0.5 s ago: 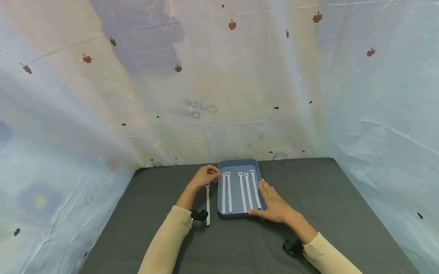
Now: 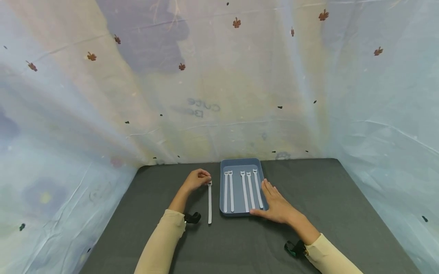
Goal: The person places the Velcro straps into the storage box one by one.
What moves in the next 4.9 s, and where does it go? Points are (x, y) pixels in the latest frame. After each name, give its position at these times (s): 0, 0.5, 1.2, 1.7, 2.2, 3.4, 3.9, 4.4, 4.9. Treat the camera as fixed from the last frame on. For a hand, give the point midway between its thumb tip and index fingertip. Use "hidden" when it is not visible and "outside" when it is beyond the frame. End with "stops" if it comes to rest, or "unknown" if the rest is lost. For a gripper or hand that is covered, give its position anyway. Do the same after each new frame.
white Velcro strap: (210, 202) (210, 202) (210, 202) (210, 203) (210, 204) (208, 198) (211, 186) (222, 182) (233, 186)
left hand: (207, 178) (204, 183) (205, 185) (205, 187) (205, 187) (200, 176) (201, 164) (212, 159) (225, 163)

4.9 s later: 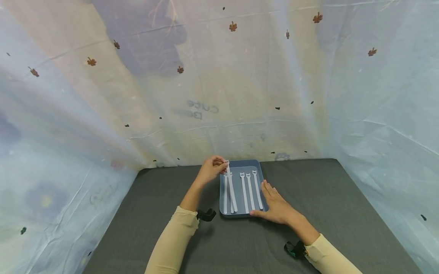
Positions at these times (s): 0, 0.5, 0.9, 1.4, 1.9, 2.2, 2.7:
white Velcro strap: (232, 186) (235, 189) (237, 190) (237, 192) stops
left hand: (224, 164) (230, 168) (231, 170) stops

